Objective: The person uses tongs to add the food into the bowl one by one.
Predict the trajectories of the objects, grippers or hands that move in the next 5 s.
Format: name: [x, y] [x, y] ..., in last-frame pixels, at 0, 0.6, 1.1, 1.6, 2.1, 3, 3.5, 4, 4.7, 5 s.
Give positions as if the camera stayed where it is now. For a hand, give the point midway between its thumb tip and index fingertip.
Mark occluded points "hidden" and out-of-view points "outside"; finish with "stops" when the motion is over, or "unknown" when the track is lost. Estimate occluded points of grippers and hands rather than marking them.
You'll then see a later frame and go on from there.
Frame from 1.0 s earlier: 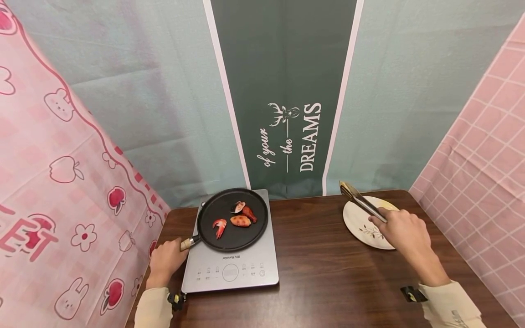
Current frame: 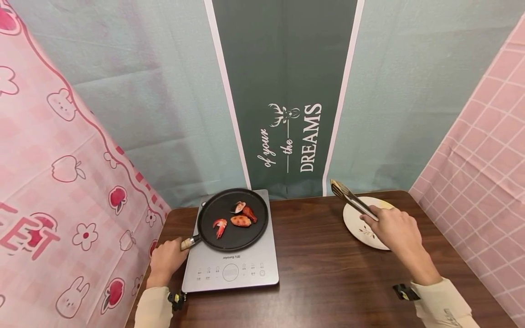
metal slotted tongs: [354, 200] [346, 199] [340, 198] [336, 198] [331, 198] [315, 199] [306, 200] [300, 201] [291, 202] [287, 204]
pale yellow food slice: [336, 186] [328, 184] [322, 184] [317, 183] [313, 183] [296, 184] [287, 185] [282, 187] [273, 190] [269, 192]
right hand: [373, 216] [366, 214] [360, 214] [355, 214] [350, 214] [333, 212] [324, 213] [317, 214] [310, 216] [305, 216]

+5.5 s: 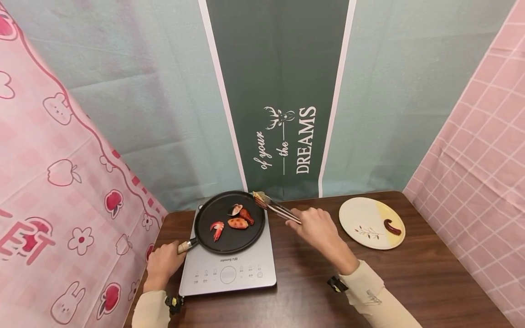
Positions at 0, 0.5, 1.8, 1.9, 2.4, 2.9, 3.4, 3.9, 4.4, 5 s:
metal slotted tongs: [277, 209] [272, 213] [258, 223] [257, 224] [253, 231] [253, 234] [253, 235] stops
pale yellow food slice: [259, 198] [253, 204] [239, 214] [238, 216] [235, 224] [235, 228] [235, 231] [233, 234] stops
right hand: [296, 222] [291, 226] [279, 235] [277, 237] [273, 242] [272, 245] [272, 246] [272, 248] stops

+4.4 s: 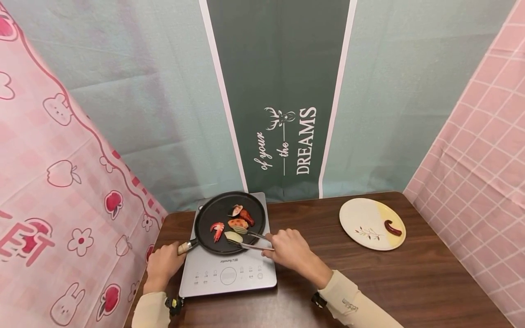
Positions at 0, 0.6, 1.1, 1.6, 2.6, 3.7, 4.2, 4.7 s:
metal slotted tongs: [252, 240] [253, 239] [256, 236] [266, 230] [293, 224] [323, 217] [334, 217] [347, 217]
right hand: [271, 250] [271, 251] [275, 246] [285, 241] [311, 233] [342, 232] [353, 231] [364, 231]

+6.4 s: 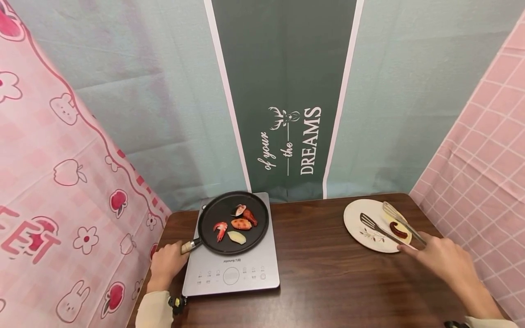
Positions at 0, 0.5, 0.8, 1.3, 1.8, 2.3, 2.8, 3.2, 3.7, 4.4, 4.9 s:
metal slotted tongs: [395, 229] [406, 233] [409, 235] [413, 238] [414, 242] [417, 242] [416, 243] [416, 243] [416, 242] stops
right hand: [418, 240] [429, 248] [433, 252] [435, 254] [436, 254] [438, 255] [438, 257] [437, 257] [438, 257] [436, 255] [435, 253]

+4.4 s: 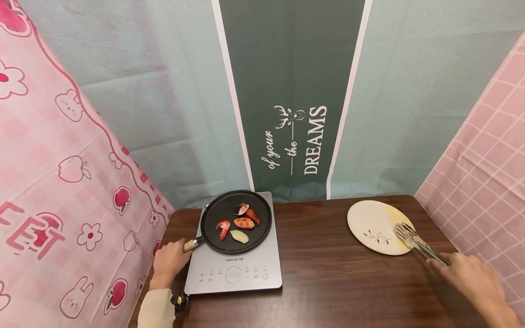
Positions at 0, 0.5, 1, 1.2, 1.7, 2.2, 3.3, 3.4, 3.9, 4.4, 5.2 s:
metal slotted tongs: [421, 244] [419, 242] [421, 244] [421, 245] [424, 246] [424, 246] [422, 240] [421, 239] [418, 235] [411, 230] [400, 222]
dark red curved tentacle piece: [405, 232] [404, 230] [405, 232] [405, 232] [408, 234] [407, 233] [404, 227] [404, 225] [400, 221] [393, 216] [381, 209]
right hand: [442, 259] [441, 257] [442, 258] [443, 259] [446, 261] [447, 261] [445, 255] [444, 254] [440, 249] [433, 245] [420, 237]

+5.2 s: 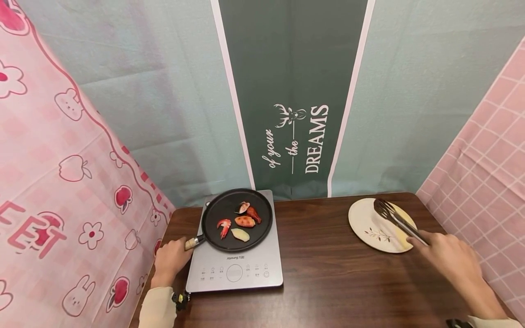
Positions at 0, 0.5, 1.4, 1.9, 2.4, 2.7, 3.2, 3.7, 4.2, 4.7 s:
metal slotted tongs: [401, 221] [394, 220] [381, 215] [371, 211] [362, 210] [357, 209] [346, 206] [336, 202] [325, 199] [314, 198]
dark red curved tentacle piece: [382, 208] [376, 206] [363, 201] [353, 197] [344, 195] [339, 194] [328, 193] [319, 190] [308, 187] [297, 186]
right hand: [421, 236] [415, 235] [400, 230] [390, 227] [380, 228] [375, 227] [364, 223] [355, 219] [344, 214] [333, 214]

